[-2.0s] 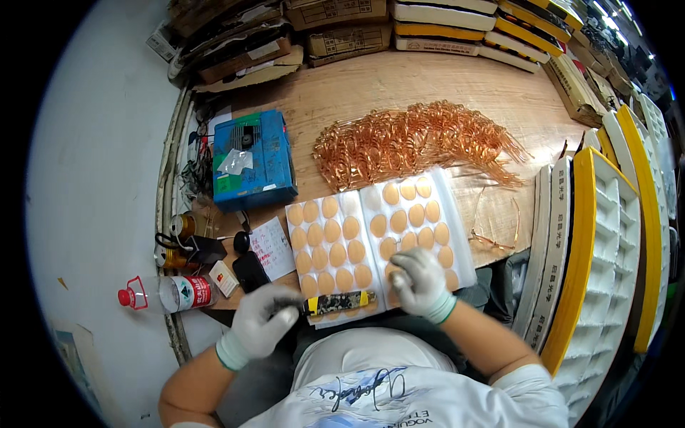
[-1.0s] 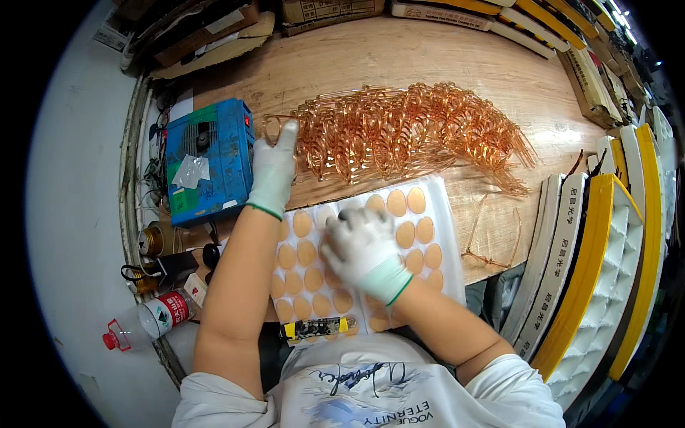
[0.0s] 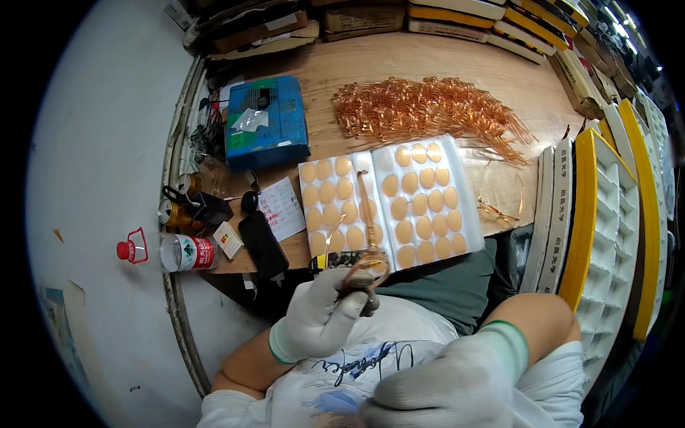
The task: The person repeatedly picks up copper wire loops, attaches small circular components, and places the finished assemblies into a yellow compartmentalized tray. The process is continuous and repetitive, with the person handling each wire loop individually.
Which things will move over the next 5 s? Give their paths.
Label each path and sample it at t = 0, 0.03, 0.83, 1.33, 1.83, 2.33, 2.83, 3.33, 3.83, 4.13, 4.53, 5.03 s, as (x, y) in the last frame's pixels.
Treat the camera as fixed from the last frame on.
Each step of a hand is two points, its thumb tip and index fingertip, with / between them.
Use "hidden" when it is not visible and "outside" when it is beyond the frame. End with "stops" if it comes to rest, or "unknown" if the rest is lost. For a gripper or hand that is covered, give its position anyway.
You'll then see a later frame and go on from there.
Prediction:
copper-colored eyeglass frame: (366, 270) (368, 274) (357, 282) (370, 262) (401, 245) (469, 215) (442, 244) (392, 261) (407, 269) (399, 272) (394, 261) (407, 252)
oval amber lens: (391, 185) (391, 185) (391, 185) (391, 185) (391, 185) (385, 186) (385, 215) (384, 259) hidden hidden hidden hidden
left hand: (358, 297)/(366, 279) (361, 300)/(370, 282) (350, 304)/(352, 286) (358, 280)/(357, 273) (393, 264)/(382, 261) (380, 180)/(369, 167) (395, 227)/(392, 225) (383, 262)/(389, 253) (402, 283)/(403, 273) (394, 282)/(397, 274) (394, 267)/(401, 263) (402, 264)/(402, 255)
right hand: outside outside (369, 284)/(360, 282) (381, 273)/(378, 267) (407, 249)/(414, 227) (475, 227)/(467, 208) (438, 259)/(439, 218) (400, 272)/(387, 268) (419, 282)/(411, 274) (409, 286)/(408, 278) (407, 276)/(405, 271) (420, 268)/(417, 261)

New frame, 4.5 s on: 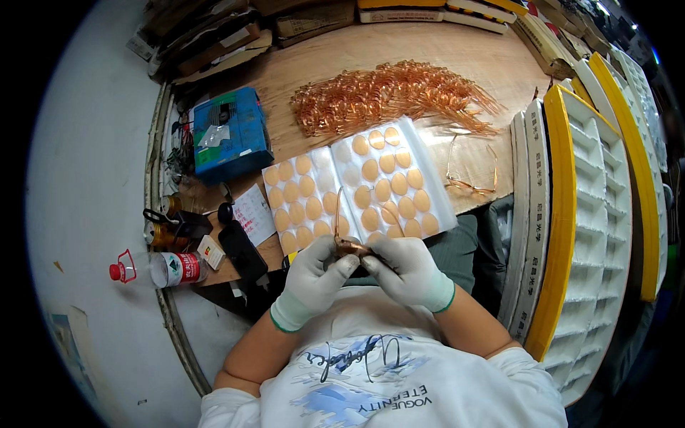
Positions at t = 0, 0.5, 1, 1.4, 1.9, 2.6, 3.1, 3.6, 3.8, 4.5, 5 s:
copper-colored eyeglass frame: (352, 248) (364, 238) (372, 234) (482, 189) (470, 190) stops
copper-colored eyeglass frame: hidden hidden hidden hidden (288, 105) (328, 246) (330, 250) (328, 260) (329, 262) (348, 259) (416, 221)
left hand: (351, 255)/(361, 250) (360, 251)/(362, 242) (363, 240)/(363, 229) (287, 119)/(290, 123) (297, 103)/(297, 113) (320, 260)/(325, 247) (320, 269)/(324, 254) (321, 276)/(329, 271) (320, 278)/(327, 272) (346, 273)/(340, 266) (361, 200)/(351, 186)
right hand: (368, 263)/(366, 258) (379, 253)/(375, 246) (389, 247)/(377, 232) (478, 199)/(473, 185) (388, 198)/(383, 180) (335, 209)/(337, 200) (364, 267)/(357, 248) (342, 264)/(346, 260) (343, 271)/(350, 267) (364, 239)/(371, 223) (421, 234)/(416, 188)

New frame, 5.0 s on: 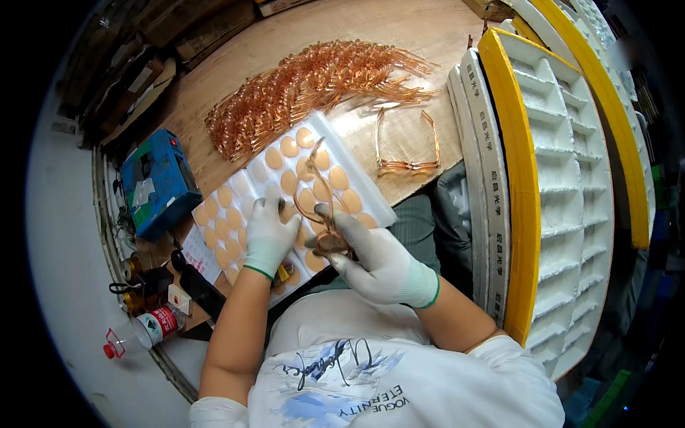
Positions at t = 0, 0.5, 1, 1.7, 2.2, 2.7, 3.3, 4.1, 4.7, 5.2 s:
copper-colored eyeglass frame: (408, 164) (408, 164) (408, 164) (408, 164) (398, 159) (547, 58) (514, 65) hidden hidden (524, 63)
copper-colored eyeglass frame: (408, 169) (408, 169) (408, 169) (408, 169) (399, 164) (546, 61) (513, 69) hidden hidden hidden
copper-colored eyeglass frame: (332, 243) (277, 276) (270, 297) (302, 276) (402, 169) (546, 66) (511, 73) hidden hidden hidden
copper-colored eyeglass frame: hidden hidden hidden hidden hidden hidden hidden hidden (189, 142) (260, 291)
left hand: (292, 214)/(278, 201) (258, 287)/(251, 271) (263, 311)/(266, 295) (294, 288)/(284, 277) (280, 273)/(272, 261) (279, 252)/(275, 239) (300, 273)/(294, 262) (232, 137)/(229, 146) (202, 138)/(203, 144) (258, 307)/(261, 289)
right hand: (342, 254)/(322, 206) (284, 296)/(274, 274) (285, 309)/(279, 301) (330, 278)/(307, 261) (412, 174)/(403, 159) (553, 75)/(542, 53) (521, 82)/(503, 56) (309, 162)/(294, 126) (232, 208)/(231, 196) (276, 292)/(274, 278)

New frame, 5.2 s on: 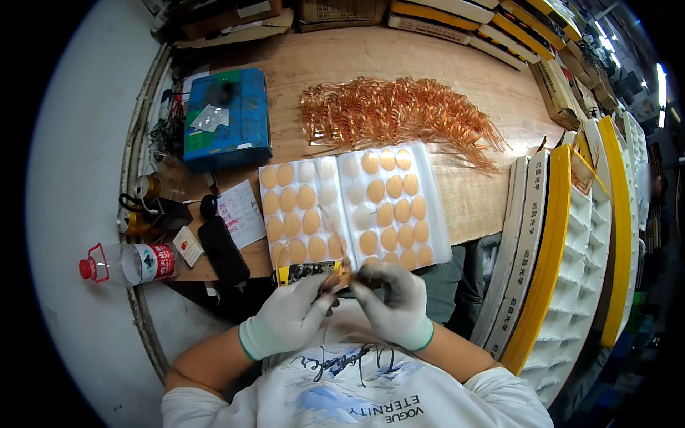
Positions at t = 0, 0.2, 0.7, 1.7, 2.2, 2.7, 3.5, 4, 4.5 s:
copper-colored eyeglass frame: (335, 280) (340, 272) (348, 279) (417, 275) (449, 244) (379, 278) (390, 281) (465, 221) (467, 225)
left hand: (330, 296)/(333, 279) (341, 288)/(340, 278) (339, 294)/(341, 289) (388, 229)/(382, 226) (385, 180)/(380, 175) (365, 283)/(372, 270) (377, 290)/(381, 279) (311, 122)/(293, 117) (286, 96)/(283, 107)
right hand: (355, 287)/(362, 273) (364, 272)/(356, 258) (363, 278)/(356, 280) (432, 279)/(432, 272) (440, 259)/(462, 210) (386, 292)/(373, 287) (401, 295)/(397, 288) (461, 225)/(462, 220) (312, 203)/(307, 186)

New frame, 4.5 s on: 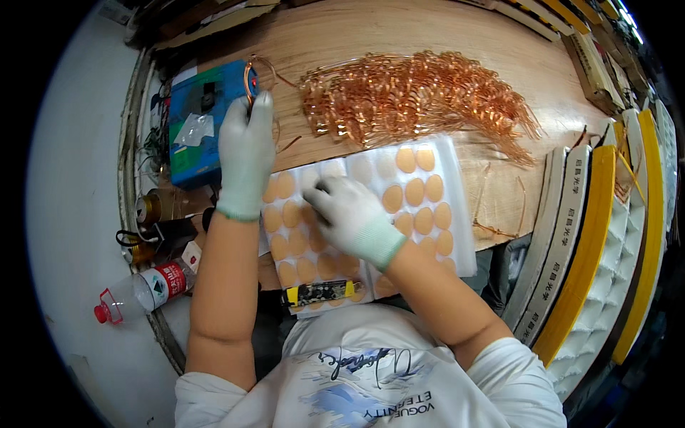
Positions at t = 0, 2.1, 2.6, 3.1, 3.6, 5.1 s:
copper-colored eyeglass frame: (257, 83) (352, 323) (401, 306) (478, 252) (402, 289) (388, 306)
oval amber lens: (406, 160) (406, 160) (406, 160) (398, 154) (392, 307) hidden
left hand: (271, 96)/(271, 109) (340, 367)/(341, 351) (398, 339)/(393, 325) (405, 157)/(390, 141) (389, 313)/(384, 298) (394, 332)/(388, 326)
right hand: (319, 216)/(312, 196) (358, 374)/(361, 360) (408, 333)/(423, 300) (491, 280)/(509, 235) (405, 327)/(402, 297) (417, 337)/(410, 322)

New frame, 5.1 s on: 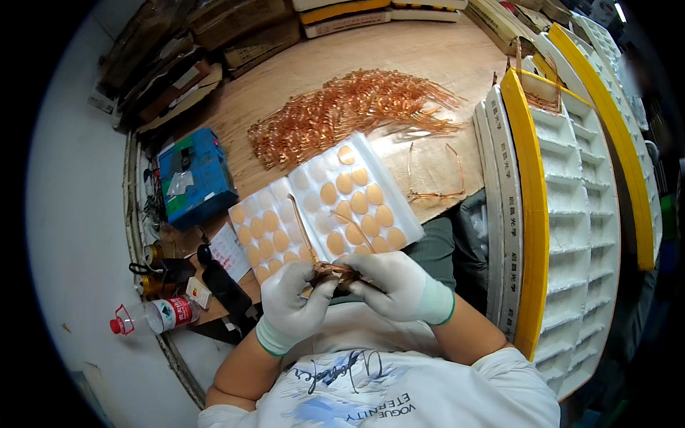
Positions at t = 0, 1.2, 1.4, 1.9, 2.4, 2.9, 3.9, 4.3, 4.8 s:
copper-colored eyeglass frame: (336, 273) (436, 198) stops
copper-colored eyeglass frame: hidden (209, 213) (224, 284) (286, 284) (333, 299) (322, 292) (428, 201) (410, 212) (382, 263)
oval amber lens: (346, 155) (346, 155) (346, 155) (346, 155) (346, 155) (346, 155) (346, 155) (347, 153) (322, 209)
left hand: (332, 283)/(324, 276) (213, 214)/(214, 212) (225, 297)/(225, 286) (278, 288)/(277, 274) (324, 315)/(327, 305) (322, 303)/(319, 287) (353, 161)/(339, 153) (350, 160)/(337, 157) (327, 251)/(321, 242)
right hand: (356, 285)/(344, 271) (244, 222)/(247, 210) (240, 217)/(243, 205) (321, 285)/(320, 257) (340, 301)/(334, 297) (337, 296)/(331, 287) (436, 199)/(435, 201) (404, 230)/(413, 175) (383, 277)/(370, 245)

